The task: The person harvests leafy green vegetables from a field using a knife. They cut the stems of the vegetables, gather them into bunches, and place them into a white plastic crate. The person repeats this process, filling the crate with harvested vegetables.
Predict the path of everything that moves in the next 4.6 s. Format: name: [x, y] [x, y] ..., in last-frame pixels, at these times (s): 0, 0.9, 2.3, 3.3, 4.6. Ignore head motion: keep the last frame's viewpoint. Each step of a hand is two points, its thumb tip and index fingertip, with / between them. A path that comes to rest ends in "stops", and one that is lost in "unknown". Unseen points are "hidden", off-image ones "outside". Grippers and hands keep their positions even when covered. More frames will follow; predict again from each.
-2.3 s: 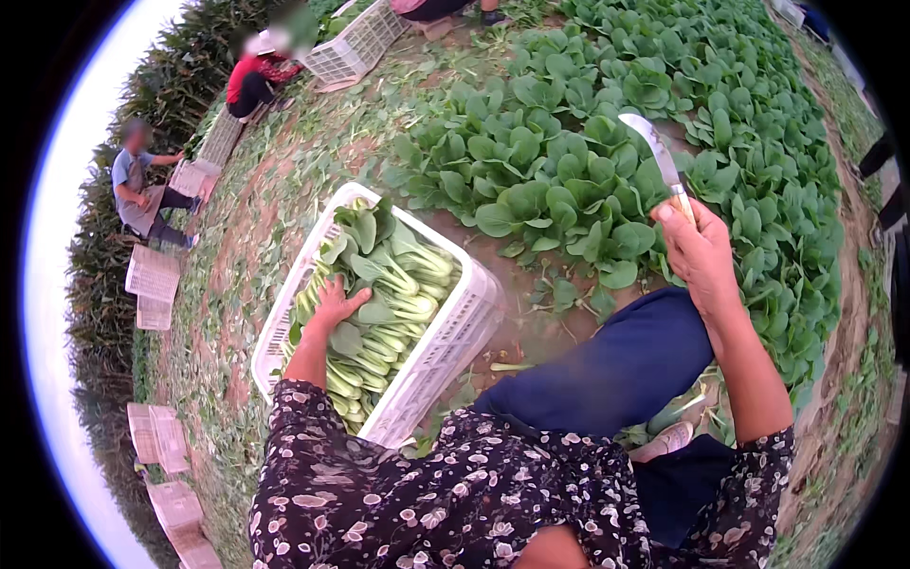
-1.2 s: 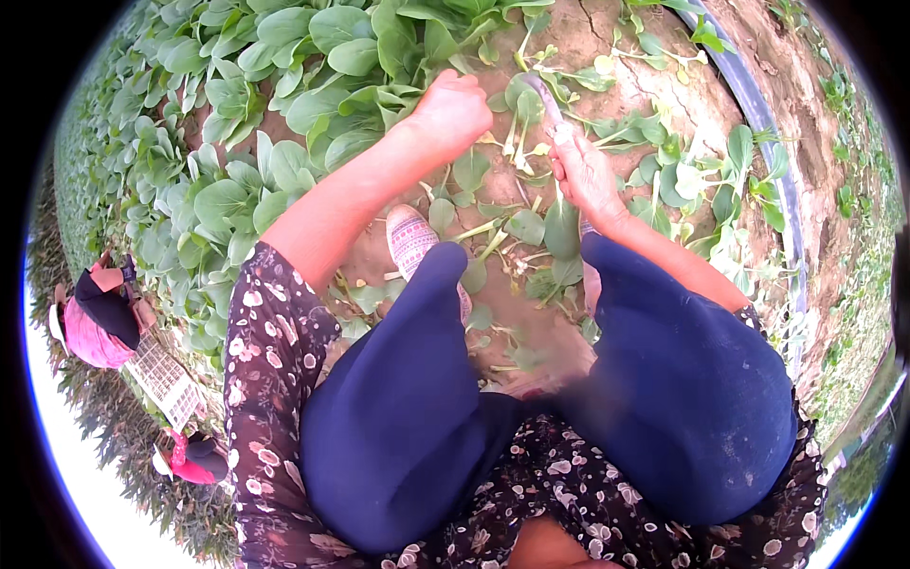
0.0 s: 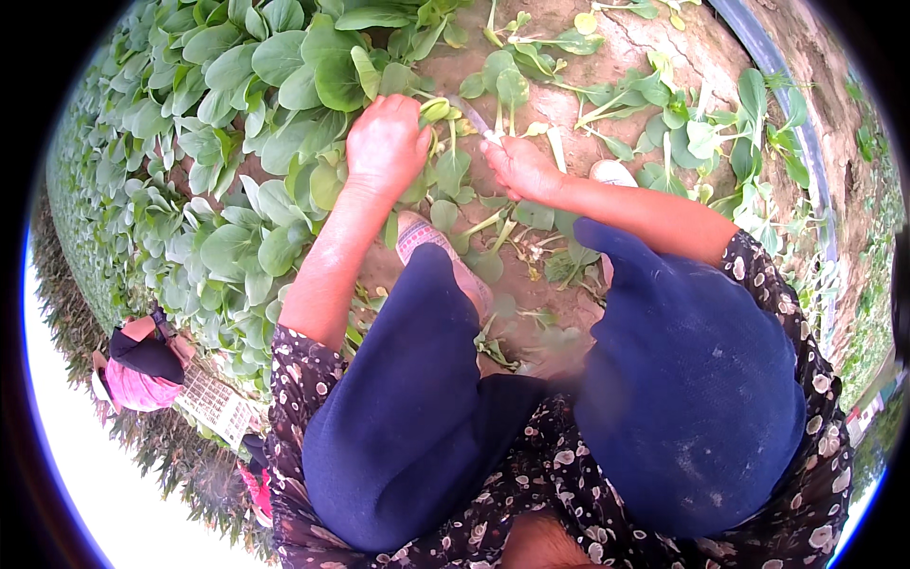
curved harvesting knife: [481, 127] [524, 80] [543, 98] [469, 129] [494, 103]
bunch of bok choy: [405, 108] [447, 133] [463, 157] [382, 162] [468, 222]
left hand: [423, 129]/[417, 109] [496, 169]/[481, 102] [519, 163]/[499, 142] [423, 176]/[411, 152] [490, 182]/[514, 152]
right hand: [480, 145]/[492, 165] [525, 105]/[522, 115] [561, 149]/[560, 154] [484, 149]/[500, 143] [514, 140]/[518, 142]

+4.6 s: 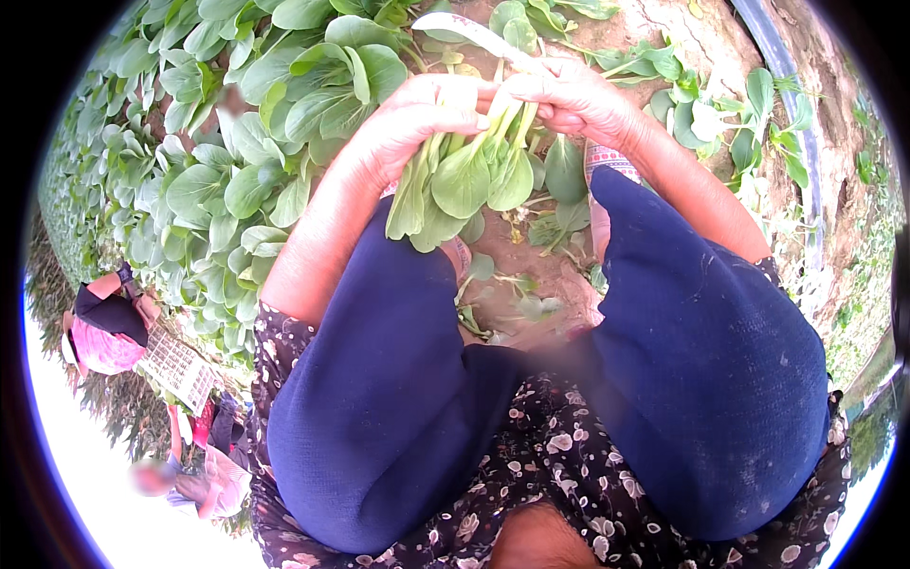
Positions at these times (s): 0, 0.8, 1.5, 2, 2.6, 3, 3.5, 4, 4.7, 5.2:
curved harvesting knife: [498, 47] [448, 67] [429, 75] [432, 90] [537, 21] [519, 13] [471, 43] [420, 66] [414, 65] [457, 60]
bunch of bok choy: [455, 164] [351, 117] [346, 122] [349, 103] [412, 143] [423, 142] [465, 177] [322, 137] [333, 150] [340, 151]
left hand: [486, 119]/[513, 97] [368, 126]/[372, 115] [376, 127]/[371, 114] [383, 118]/[370, 102] [410, 115]/[407, 100] [429, 104]/[448, 76] [496, 130]/[498, 105] [339, 115]/[337, 104] [350, 136]/[340, 114] [365, 164]/[359, 125]
right hand: [514, 85]/[517, 90] [464, 80]/[482, 101] [435, 94]/[462, 118] [432, 110]/[461, 140] [520, 77]/[521, 73] [508, 63]/[512, 64] [485, 81]/[485, 103] [436, 85]/[464, 84] [417, 86]/[441, 90] [453, 100]/[464, 103]

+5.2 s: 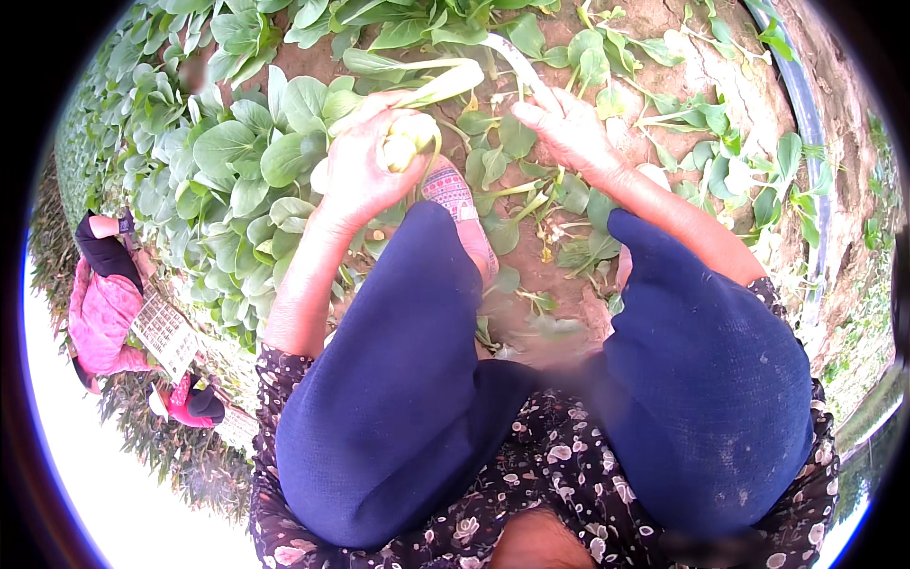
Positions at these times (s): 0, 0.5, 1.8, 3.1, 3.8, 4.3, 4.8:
curved harvesting knife: [526, 74] [531, 69] [465, 98] [513, 61] [596, 58] [539, 44] [517, 42]
bunch of bok choy: [395, 139] [435, 154] [367, 143] [417, 155] [555, 117] [408, 62] [421, 70]
left hand: [419, 158]/[421, 117] [461, 171]/[460, 123] [394, 137]/[393, 117] [437, 105]/[430, 70] [585, 115]/[588, 74] [423, 40]/[430, 26] [434, 63]/[441, 44]
right hand: [518, 113]/[522, 117] [539, 129]/[555, 122] [467, 125]/[493, 124] [533, 135]/[547, 125] [606, 87]/[605, 100] [537, 47]/[553, 66] [515, 51]/[535, 65]

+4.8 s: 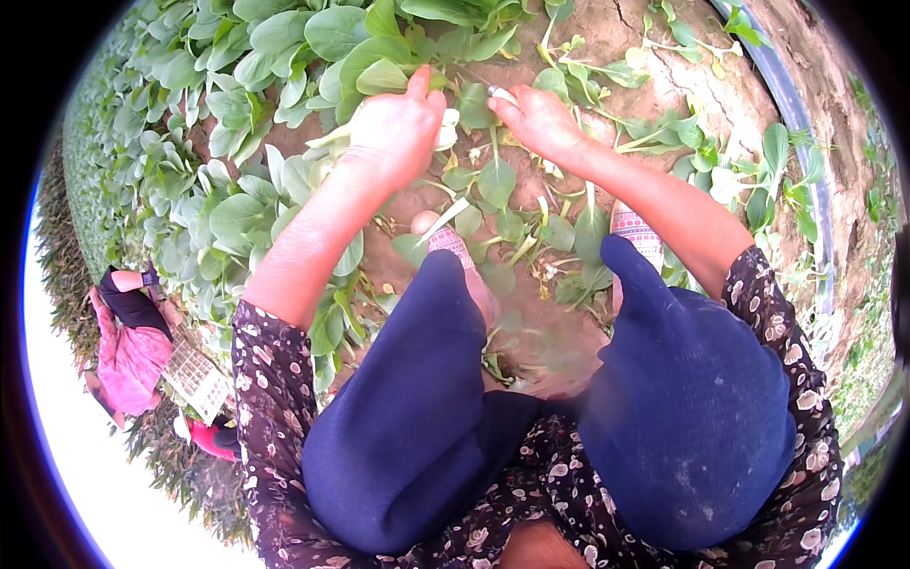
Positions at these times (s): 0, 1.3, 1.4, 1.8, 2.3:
curved harvesting knife: [492, 92] [451, 34] [417, 19] [111, 258] [110, 406]
bunch of bok choy: [405, 135] [376, 207] [376, 208] [264, 347] [277, 418]
left hand: [417, 127]/[420, 108] [382, 205]/[401, 137] [383, 200]/[398, 137] [207, 374]/[193, 249] [233, 434]/[209, 375]
right hand: [490, 103]/[513, 111] [469, 116]/[464, 77] [449, 100]/[449, 69] [163, 314]/[207, 250] [163, 417]/[169, 385]

